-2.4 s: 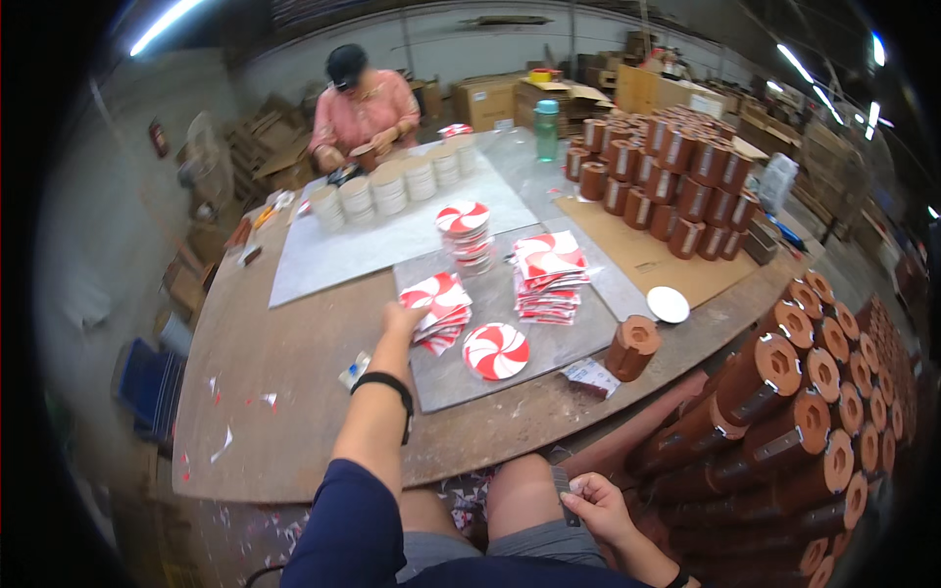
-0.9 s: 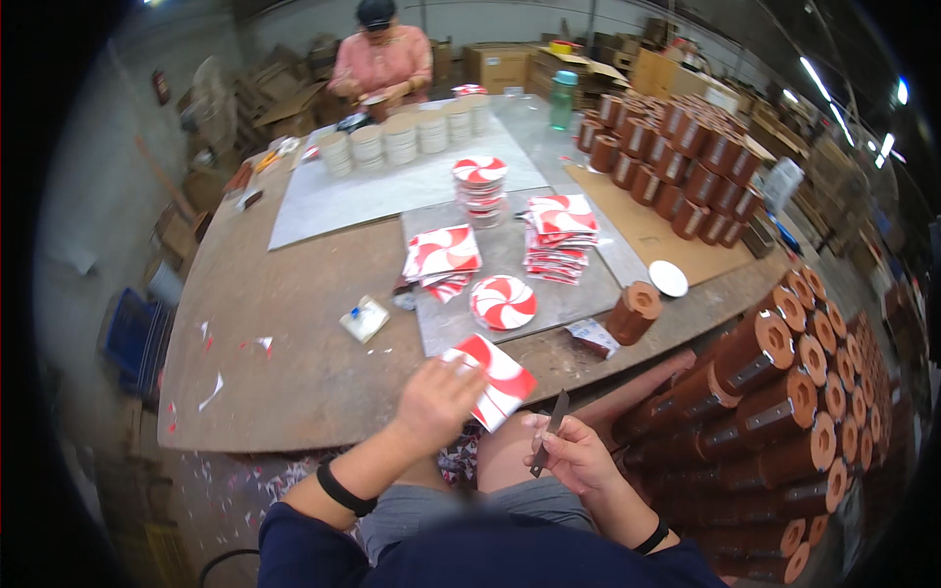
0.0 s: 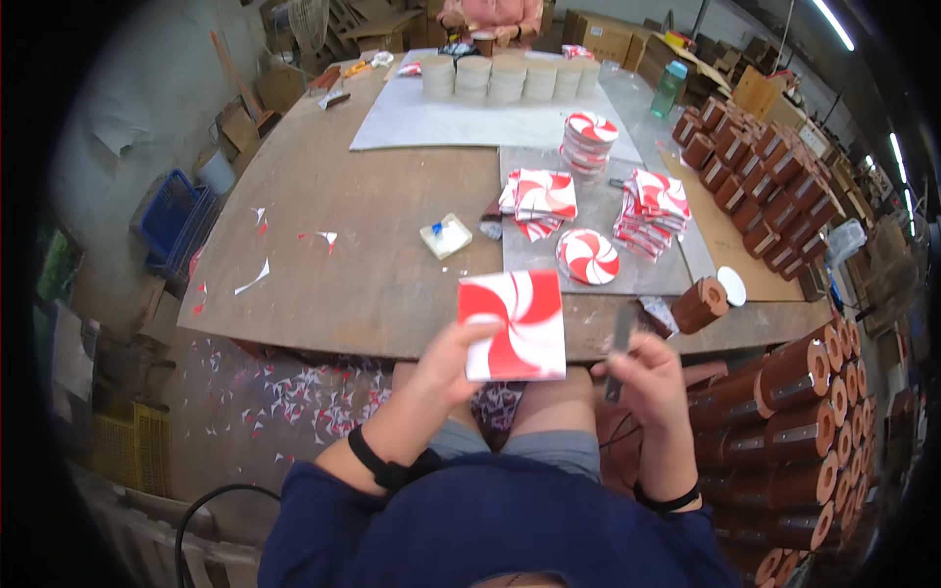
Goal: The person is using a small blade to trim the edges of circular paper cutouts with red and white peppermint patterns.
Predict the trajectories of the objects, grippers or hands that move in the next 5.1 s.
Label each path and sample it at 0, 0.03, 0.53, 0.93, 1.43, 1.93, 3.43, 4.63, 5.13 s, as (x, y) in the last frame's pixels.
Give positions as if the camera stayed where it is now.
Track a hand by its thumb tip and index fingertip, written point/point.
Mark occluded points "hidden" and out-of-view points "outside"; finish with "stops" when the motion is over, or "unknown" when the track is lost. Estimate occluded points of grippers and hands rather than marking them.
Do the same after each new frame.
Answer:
red and white peppermint paper cutout: (512, 325) (506, 315) (533, 315) (536, 323) (539, 330) (536, 329) (528, 326) (534, 327) (540, 333)
small flat metal blade: (619, 353) (624, 348) (595, 352) (573, 340) (567, 342) (569, 339) (573, 338) (584, 332) (593, 328)
left hand: (500, 328)/(514, 315) (495, 319)/(510, 307) (526, 310)/(538, 292) (524, 319)/(547, 310) (519, 325)/(547, 321) (518, 326)/(543, 320) (512, 324)/(532, 311) (521, 327)/(540, 311) (526, 332)/(545, 315)
right hand: (601, 379)/(601, 365) (613, 367)/(612, 352) (590, 370)/(599, 352) (584, 370)/(587, 348) (579, 375)/(577, 348) (581, 365)/(576, 343) (588, 360)/(583, 346) (598, 348)/(595, 339) (605, 346)/(601, 335)

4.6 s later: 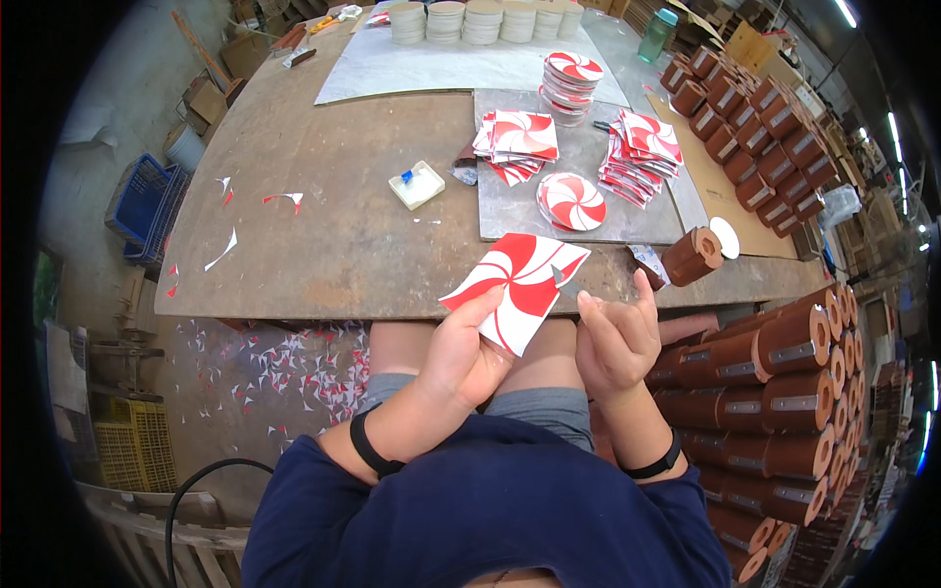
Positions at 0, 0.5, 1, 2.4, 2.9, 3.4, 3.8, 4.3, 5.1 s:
red and white peppermint paper cutout: (515, 284) (521, 289) (526, 298) (536, 366) (534, 370) (538, 351) (537, 362) (534, 375) (534, 402)
small flat metal blade: (570, 290) (580, 285) (587, 295) (605, 338) (610, 351) (607, 332) (605, 343) (587, 334) (572, 347)
left hand: (499, 285)/(519, 266) (504, 290)/(525, 270) (508, 302)/(525, 276) (519, 368)/(541, 318) (513, 372)/(541, 325) (528, 346)/(543, 313) (528, 354)/(537, 324) (530, 368)/(544, 339) (535, 397)/(556, 361)
right hand: (586, 308)/(583, 298) (594, 305)/(589, 294) (604, 313)/(600, 306) (608, 342)/(610, 342) (603, 345)/(610, 342) (599, 333)/(604, 327) (594, 340)/(601, 336) (589, 344)/(593, 338) (578, 359)/(577, 352)

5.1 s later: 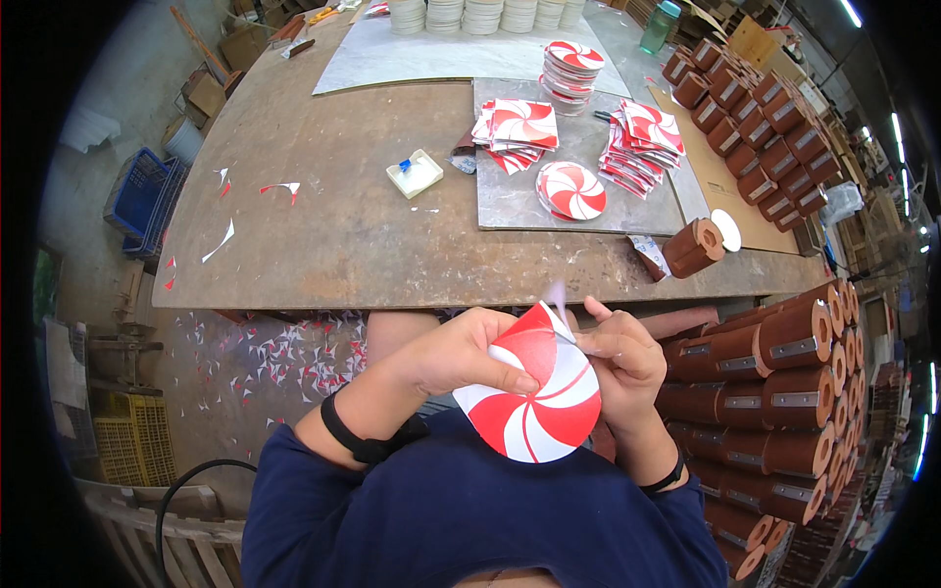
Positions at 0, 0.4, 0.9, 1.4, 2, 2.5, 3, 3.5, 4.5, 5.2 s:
red and white peppermint paper cutout: (531, 394) (535, 432) (525, 400) (525, 392) (521, 396) (498, 349) (487, 337) (490, 362) (488, 383) (497, 416)
small flat metal blade: (570, 338) (576, 378) (577, 353) (583, 355) (578, 357) (554, 329) (542, 323) (549, 332) (557, 357) (552, 372)
left hand: (532, 389)/(554, 352) (497, 448)/(549, 384) (502, 394)/(502, 361) (501, 379)/(508, 350) (501, 385)/(508, 352) (485, 330)/(506, 316) (469, 321)/(489, 319) (470, 346)/(506, 322) (469, 360)/(506, 338) (494, 395)/(526, 357)
right hand: (576, 350)/(575, 343) (577, 382)/(578, 380) (579, 367)/(583, 359) (586, 364)/(594, 360) (582, 367)/(587, 365) (565, 344)/(568, 336) (568, 348)/(561, 332) (574, 362)/(570, 331) (577, 386)/(579, 358) (584, 394)/(573, 370)

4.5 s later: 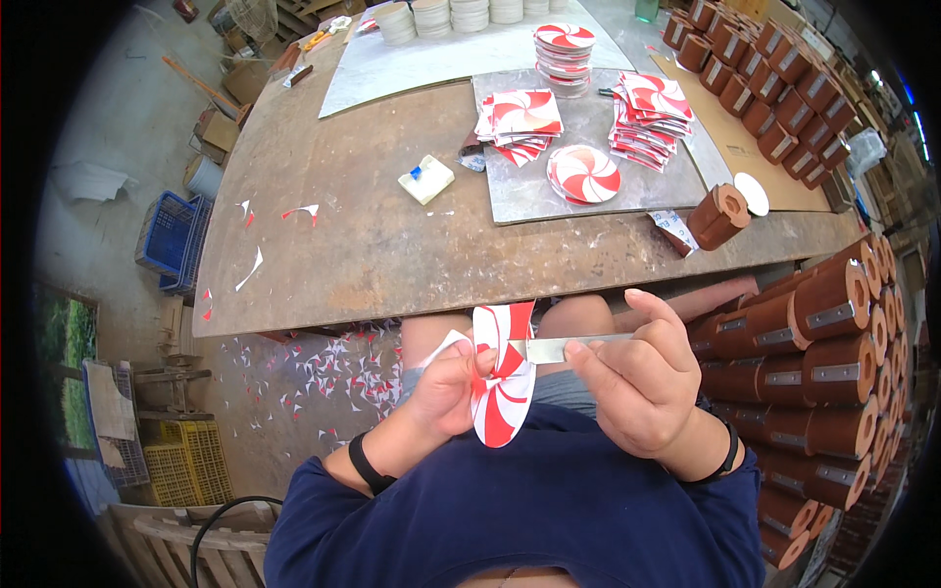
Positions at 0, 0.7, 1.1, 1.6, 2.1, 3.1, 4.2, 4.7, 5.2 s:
red and white peppermint paper cutout: (501, 379) (512, 412) (514, 420) (523, 433) (505, 384) (506, 380) (508, 392) (504, 372) (507, 376)
small flat metal blade: (562, 348) (561, 364) (555, 370) (565, 380) (574, 354) (566, 378) (566, 352) (573, 375) (573, 349)
left hand: (480, 358)/(517, 333) (506, 391)/(539, 350) (510, 407)/(536, 366) (503, 433)/(540, 370) (494, 361)/(522, 330) (492, 353)/(521, 324) (497, 366)/(520, 336) (490, 351)/(516, 321) (497, 351)/(519, 325)
right hand: (587, 377)/(583, 348) (599, 384)/(581, 361) (593, 373)/(576, 367) (596, 381)/(583, 379) (607, 362)/(589, 358) (585, 404)/(568, 383) (594, 365)/(580, 352) (590, 404)/(573, 381) (589, 374)/(581, 351)

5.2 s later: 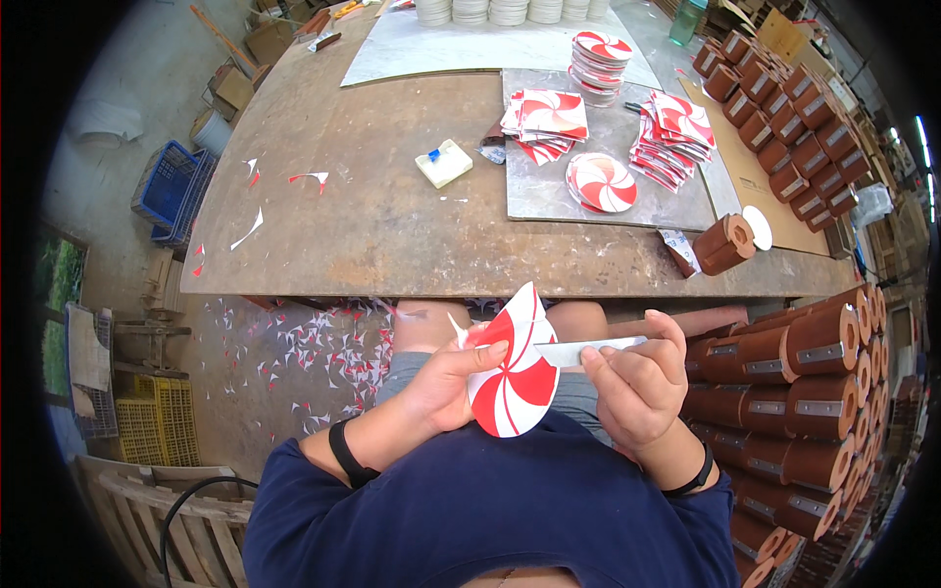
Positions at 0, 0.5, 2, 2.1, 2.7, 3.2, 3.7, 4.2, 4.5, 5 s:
red and white peppermint paper cutout: (510, 370) (510, 373) (519, 366) (520, 368) (522, 382) (523, 405) (527, 415) (520, 337) (510, 327) (505, 343)
small flat metal blade: (582, 351) (584, 350) (563, 346) (563, 346) (566, 355) (566, 361) (605, 346) (643, 323) (634, 323) (602, 320)
left hand: (505, 344)/(527, 321) (501, 348)/(523, 321) (513, 352)/(533, 327) (514, 354)/(534, 328) (512, 373)/(537, 332) (513, 400)/(539, 352) (504, 426)/(536, 371) (510, 350)/(511, 316) (499, 328)/(504, 293) (484, 318)/(509, 286)
right hand: (594, 378)/(591, 354) (596, 376)/(593, 355) (592, 370)/(585, 340) (592, 370)/(585, 340) (592, 374)/(587, 349) (595, 377)/(586, 353) (622, 356)/(616, 346) (644, 335)/(653, 327) (634, 336)/(642, 327) (605, 327)/(609, 313)

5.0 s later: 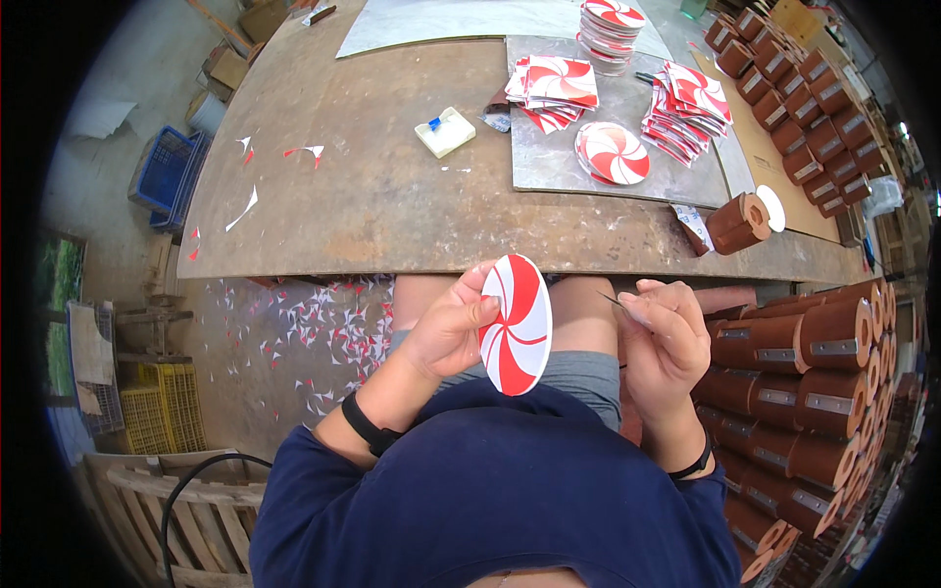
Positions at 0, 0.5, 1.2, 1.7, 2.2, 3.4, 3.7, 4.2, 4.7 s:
red and white peppermint paper cutout: (512, 325) (501, 336) (507, 349) (507, 352) (506, 362) (508, 382) (512, 372) (524, 306) (536, 303)
small flat metal blade: (617, 303) (550, 322) (557, 346) (562, 349) (561, 366) (574, 342) (636, 300) (619, 315) (587, 323)
left hand: (490, 298)/(516, 263) (496, 274)/(518, 278) (502, 273)/(531, 295) (502, 274)/(530, 299) (500, 281)/(531, 307) (505, 302)/(533, 321) (516, 350)/(523, 314) (520, 308)/(512, 261) (523, 297)/(518, 239)
right hand: (619, 311)/(626, 297) (578, 343)/(571, 320) (585, 369)/(573, 344) (583, 372)/(570, 348) (585, 385)/(573, 366) (597, 369)/(591, 342) (642, 318)/(648, 307) (618, 333)/(625, 308) (590, 330)/(590, 308)

